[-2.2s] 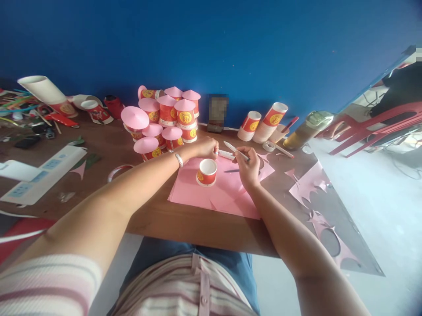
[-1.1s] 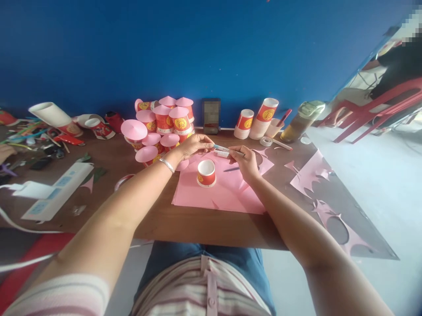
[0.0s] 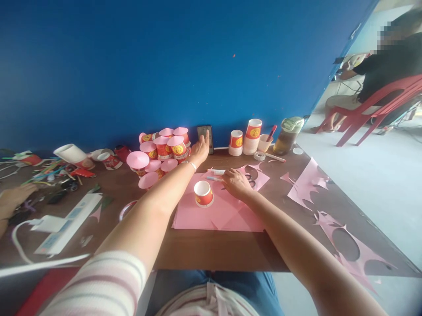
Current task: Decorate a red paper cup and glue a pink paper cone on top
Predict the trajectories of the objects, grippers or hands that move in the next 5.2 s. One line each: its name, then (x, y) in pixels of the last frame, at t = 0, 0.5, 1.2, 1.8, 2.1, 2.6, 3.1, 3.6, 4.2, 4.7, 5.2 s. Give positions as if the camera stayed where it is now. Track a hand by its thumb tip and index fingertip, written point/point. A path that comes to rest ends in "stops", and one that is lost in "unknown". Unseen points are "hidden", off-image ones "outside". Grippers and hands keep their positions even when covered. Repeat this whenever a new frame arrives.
red paper cup with gold emblem: (203, 193) (203, 193) (203, 193) (203, 193) (203, 193) (203, 193) (203, 193) (203, 193) (203, 193) (204, 192) (198, 186)
white marker with yellow end: (217, 172) (217, 172) (219, 171) (216, 148) (229, 165) (216, 155) (216, 158) (232, 163) (232, 169) (230, 174) (221, 170)
left hand: (201, 147)/(207, 131) (202, 151)/(209, 139) (215, 168)/(217, 169) (216, 157)/(216, 156) (223, 168)/(221, 167) (227, 166)/(224, 166) (214, 151)/(211, 152) (209, 162)/(210, 164) (210, 173)/(211, 172) (206, 205)/(210, 180) (195, 177)/(204, 179)
right hand: (224, 179)/(223, 182) (224, 180)/(223, 181) (226, 178)/(224, 179) (226, 172)/(222, 168) (225, 166)/(228, 161) (221, 171)/(223, 171) (226, 165)/(227, 168) (233, 160)/(231, 159) (226, 166)/(225, 166) (222, 170)/(222, 171) (225, 167)/(224, 170)

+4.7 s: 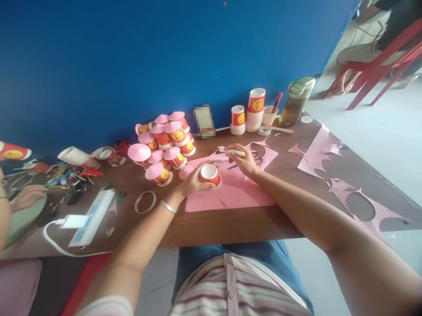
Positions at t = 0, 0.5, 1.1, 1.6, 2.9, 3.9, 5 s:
red paper cup with gold emblem: (210, 176) (204, 170) (202, 171) stops
white marker with yellow end: (235, 153) (232, 149) (226, 184) (222, 193) stops
left hand: (214, 188)/(215, 162) (199, 162)/(209, 162) (200, 162)/(209, 165) (203, 164)/(207, 162) stops
right hand: (225, 150)/(226, 152) (229, 146)/(228, 150) (211, 182)/(215, 186) (212, 185)/(210, 190) stops

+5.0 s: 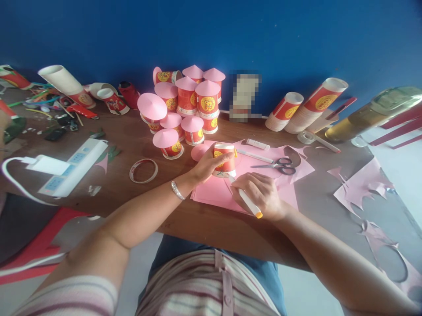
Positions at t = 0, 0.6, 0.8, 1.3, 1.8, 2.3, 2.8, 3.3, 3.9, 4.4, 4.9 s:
left hand: (235, 153)/(234, 155) (234, 153)/(231, 154) (234, 153)/(230, 153) (230, 150)/(232, 150) (227, 148)/(233, 152) stops

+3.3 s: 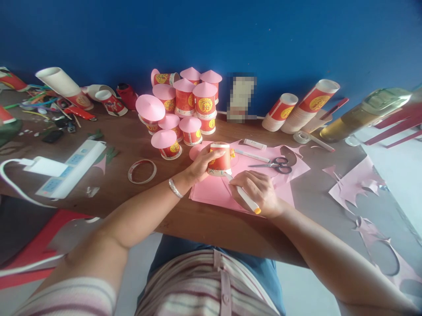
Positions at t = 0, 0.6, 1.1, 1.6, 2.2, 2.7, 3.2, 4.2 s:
right hand: (235, 182)/(233, 188) (238, 180)/(234, 186) (236, 180)/(234, 185) (233, 188)/(231, 194) (228, 193)/(226, 197) (232, 186)/(231, 191) (234, 182)/(232, 186) (233, 182)/(230, 185)

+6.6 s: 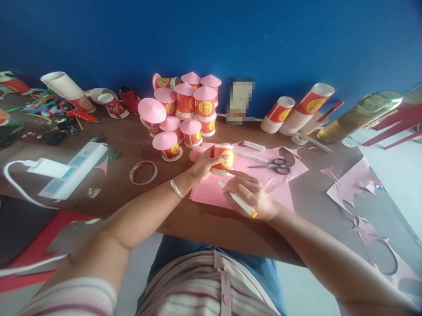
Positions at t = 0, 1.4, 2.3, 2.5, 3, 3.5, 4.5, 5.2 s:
white marker with yellow end: (239, 201) (243, 192) (244, 193) (244, 193) (244, 192) (246, 198) (247, 196) (245, 194)
right hand: (227, 192)/(224, 196) (234, 181)/(230, 184) (235, 180)/(233, 186) (235, 180)/(233, 186) (236, 179)/(232, 184) (234, 183)/(232, 190) (236, 180)/(234, 185) (236, 181)/(233, 184)

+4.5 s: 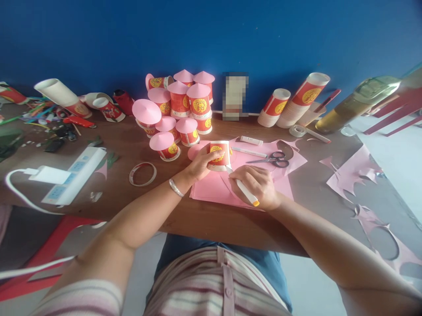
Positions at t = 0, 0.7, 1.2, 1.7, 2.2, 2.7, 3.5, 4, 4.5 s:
white marker with yellow end: (245, 190) (243, 189) (242, 188) (241, 190) (241, 191) (243, 189) (243, 188) (242, 193) (238, 195)
right hand: (234, 176)/(232, 181) (234, 177)/(231, 180) (234, 176)/(231, 180) (231, 177)/(229, 181) (230, 179)/(228, 183) (234, 176)/(232, 182) (236, 176)/(231, 180) (231, 182)/(228, 188) (226, 187)/(224, 191)

